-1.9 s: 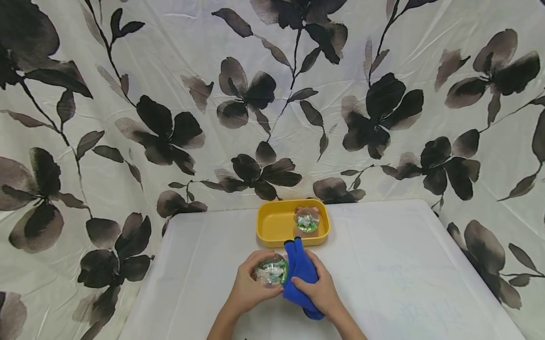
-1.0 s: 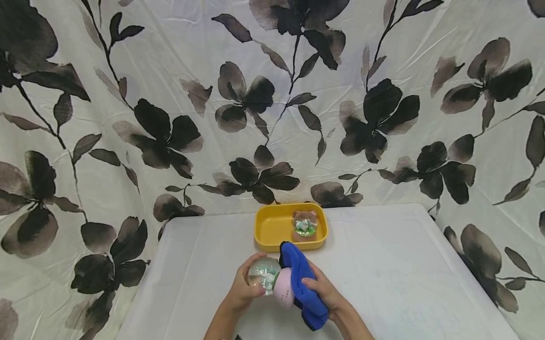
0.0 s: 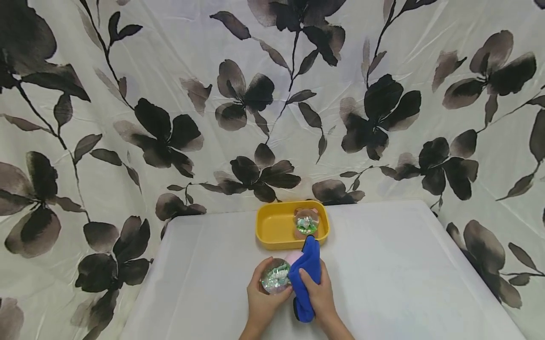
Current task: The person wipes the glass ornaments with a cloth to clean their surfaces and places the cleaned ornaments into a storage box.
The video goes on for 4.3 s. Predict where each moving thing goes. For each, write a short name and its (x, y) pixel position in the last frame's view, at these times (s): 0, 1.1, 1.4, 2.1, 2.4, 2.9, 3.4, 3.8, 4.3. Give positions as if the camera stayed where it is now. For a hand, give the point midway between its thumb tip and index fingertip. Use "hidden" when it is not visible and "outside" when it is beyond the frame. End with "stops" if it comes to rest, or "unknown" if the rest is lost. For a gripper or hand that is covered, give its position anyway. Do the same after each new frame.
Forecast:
glass snow globe with pink base: (281, 273) (278, 287) (275, 279) (280, 273) (274, 278) (273, 286) (279, 283) (283, 277) (284, 276)
blue cleaning cloth: (305, 278) (309, 290) (306, 286) (305, 282) (305, 280) (302, 289) (310, 287) stops
left hand: (275, 269) (266, 276) (261, 269) (273, 272) (272, 276) (270, 282) (265, 274) (269, 270) (280, 276)
right hand: (300, 257) (292, 267) (296, 262) (295, 260) (291, 259) (286, 272) (298, 265) (300, 264) unknown

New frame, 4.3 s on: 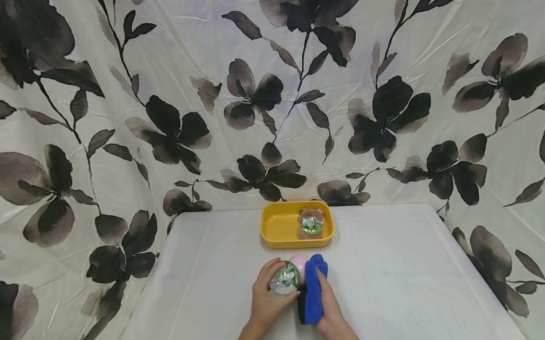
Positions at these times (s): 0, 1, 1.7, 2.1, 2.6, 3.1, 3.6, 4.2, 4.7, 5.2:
glass snow globe with pink base: (288, 275) (278, 267) (276, 262) (276, 241) (283, 223) (285, 218) (284, 221) stops
blue cleaning cloth: (315, 286) (312, 288) (323, 297) (326, 297) (330, 298) stops
left hand: (284, 274) (274, 262) (269, 251) (271, 233) (278, 216) (280, 209) (279, 213) stops

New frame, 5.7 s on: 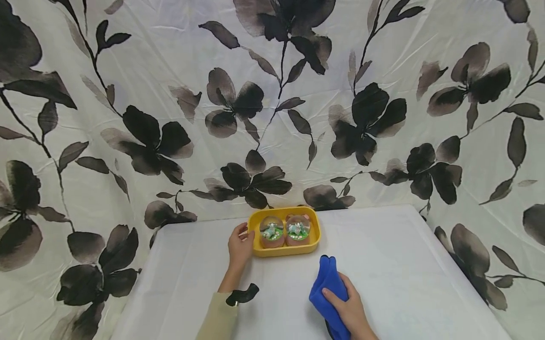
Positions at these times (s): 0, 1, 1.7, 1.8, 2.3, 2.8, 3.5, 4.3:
blue cleaning cloth: (330, 297) (361, 254) (356, 235) (354, 235) (350, 240) (351, 248) stops
left hand: (244, 226) (242, 237) stops
right hand: (321, 276) (348, 238) (346, 228) (344, 229) (338, 230) (331, 239) (328, 257) (326, 258)

